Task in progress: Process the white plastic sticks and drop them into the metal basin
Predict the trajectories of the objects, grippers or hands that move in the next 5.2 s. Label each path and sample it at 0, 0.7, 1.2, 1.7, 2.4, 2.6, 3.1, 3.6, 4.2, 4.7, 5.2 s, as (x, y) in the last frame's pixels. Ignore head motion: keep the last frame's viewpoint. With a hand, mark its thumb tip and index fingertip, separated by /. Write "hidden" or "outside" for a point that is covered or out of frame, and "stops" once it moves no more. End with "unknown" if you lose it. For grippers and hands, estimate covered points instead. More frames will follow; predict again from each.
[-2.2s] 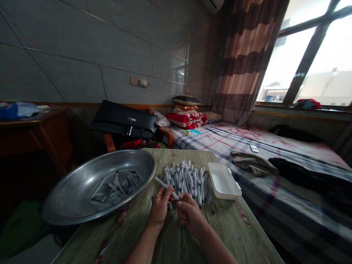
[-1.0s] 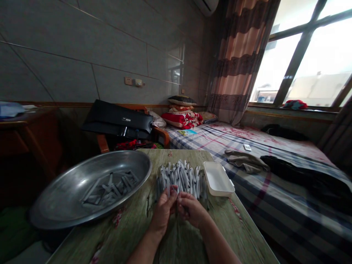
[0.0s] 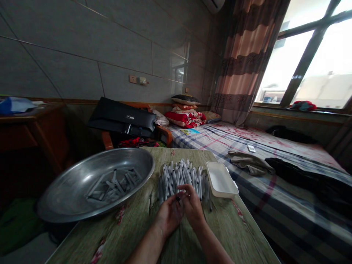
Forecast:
white plastic pen barrel: (177, 210) (125, 169) hidden hidden hidden hidden hidden hidden hidden hidden hidden
white plastic pen barrel: hidden hidden hidden hidden (182, 196) (173, 213) (167, 190) hidden hidden (161, 191) (167, 200)
left hand: (179, 195)/(181, 193) (133, 171)/(134, 166) (129, 169)/(122, 165) (183, 200)/(185, 197) (167, 191)/(170, 189) (179, 199)/(182, 199) (174, 192)/(172, 193) (175, 192)/(179, 195) (174, 192)/(175, 197) (162, 186)/(164, 191) (170, 191)/(171, 188)
right hand: (184, 197)/(180, 189) (200, 187)/(197, 184) (192, 190)/(188, 182) (190, 192)/(187, 187) (197, 189)/(198, 190) (191, 193)/(192, 193) (171, 201)/(170, 205) (172, 200)/(168, 199) (169, 199)/(165, 205) (177, 198)/(174, 201) (182, 197)/(178, 192)

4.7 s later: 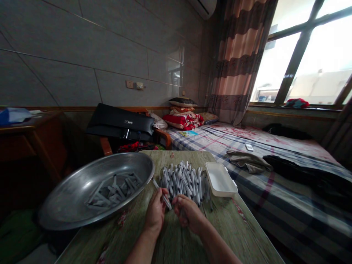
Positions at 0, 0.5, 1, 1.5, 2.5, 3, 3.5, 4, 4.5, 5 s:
white plastic pen barrel: (162, 194) (168, 203) (168, 190) (164, 192) (164, 191) (164, 192) (164, 191) (161, 196) (160, 196) (169, 208)
thin dark pen refill: hidden hidden hidden hidden hidden hidden (178, 206) (173, 218) (182, 214) (175, 202)
left hand: (162, 188)/(165, 193) (170, 193)/(171, 191) (171, 195)/(173, 191) (169, 191)/(172, 193) (169, 191)/(171, 194) (169, 190)/(171, 195) (169, 190)/(170, 194) (164, 191)/(164, 187) (160, 194)/(159, 189) (174, 195)/(175, 193)
right hand: (177, 200)/(175, 203) (182, 199)/(179, 194) (182, 194)/(184, 198) (179, 197)/(180, 204) (176, 199)/(177, 205) (176, 199)/(175, 206) (177, 197)/(173, 205) (180, 239)/(182, 238) (186, 223)/(188, 230) (174, 203)/(176, 214)

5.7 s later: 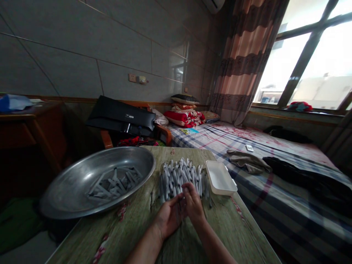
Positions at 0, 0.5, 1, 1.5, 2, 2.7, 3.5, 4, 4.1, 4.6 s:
white plastic pen barrel: (177, 213) (173, 211) (158, 193) (111, 171) hidden hidden hidden hidden hidden hidden
white plastic pen barrel: hidden hidden hidden hidden hidden (170, 187) hidden hidden hidden (169, 196)
left hand: (181, 195)/(184, 193) (177, 196)/(178, 193) (161, 183)/(162, 181) (114, 159)/(115, 158) (171, 186)/(170, 182) (175, 199)/(176, 185) (175, 189)/(180, 191) (177, 189)/(181, 191) (177, 189)/(181, 191) (169, 187)/(170, 191)
right hand: (185, 188)/(182, 189) (195, 183)/(191, 184) (195, 187)/(192, 185) (194, 191)/(189, 186) (194, 193)/(190, 186) (186, 191)/(185, 188) (174, 199)/(169, 195) (174, 195)/(171, 197) (174, 194)/(172, 198) (176, 195)/(173, 200)

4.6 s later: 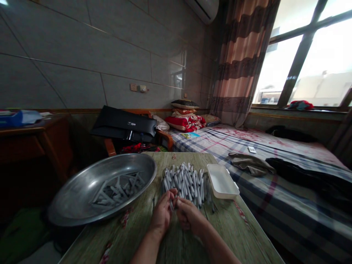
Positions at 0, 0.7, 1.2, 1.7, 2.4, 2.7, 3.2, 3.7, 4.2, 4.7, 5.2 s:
white plastic pen barrel: (170, 201) (172, 196) (167, 192) (167, 191) (167, 192) (167, 191) (166, 191) (166, 191) (164, 191) (139, 198) (165, 206)
thin dark pen refill: hidden hidden hidden hidden hidden hidden hidden hidden (176, 209) (180, 202) (180, 199)
left hand: (170, 192)/(172, 196) (173, 198)/(177, 196) (173, 193)/(175, 194) (173, 191)/(175, 194) (172, 191)/(174, 194) (173, 191)/(175, 193) (171, 191)/(173, 193) (171, 191)/(173, 193) (167, 190)/(166, 186) (150, 193)/(152, 194) (172, 193)/(173, 196)
right hand: (177, 200)/(175, 205) (186, 192)/(187, 198) (185, 191)/(181, 203) (182, 194)/(180, 203) (180, 198)/(180, 203) (180, 196)/(180, 206) (179, 197)/(179, 204) (177, 202)/(180, 203) (178, 211)/(176, 211) (185, 208)/(186, 206) (187, 192)/(181, 198)

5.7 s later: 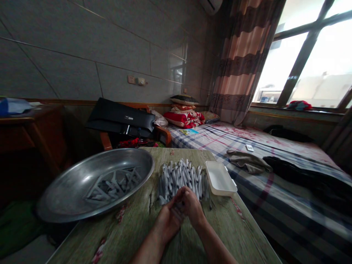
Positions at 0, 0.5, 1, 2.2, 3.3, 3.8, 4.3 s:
white plastic pen barrel: (172, 209) (161, 202) (111, 180) hidden hidden hidden hidden
left hand: (179, 196)/(180, 194) (168, 191)/(168, 191) (111, 168)/(111, 167) (183, 199)/(182, 197) (180, 199)/(180, 197) unknown
right hand: (185, 192)/(179, 198) (206, 181)/(199, 181) (198, 188)/(196, 184) (195, 194)/(195, 192) (197, 193)/(195, 195) (173, 207)/(173, 203) (174, 199)/(174, 203)

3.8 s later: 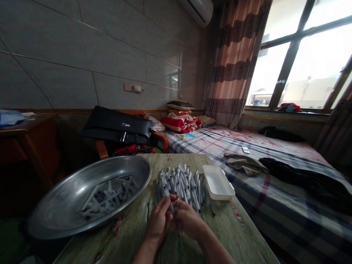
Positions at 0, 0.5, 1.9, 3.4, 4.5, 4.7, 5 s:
right hand: (172, 215)/(171, 211) (172, 207)/(173, 211) (171, 208)/(174, 211) (170, 213)/(174, 218) (170, 213)/(173, 214) (169, 213)/(173, 215) (168, 209)/(172, 214)

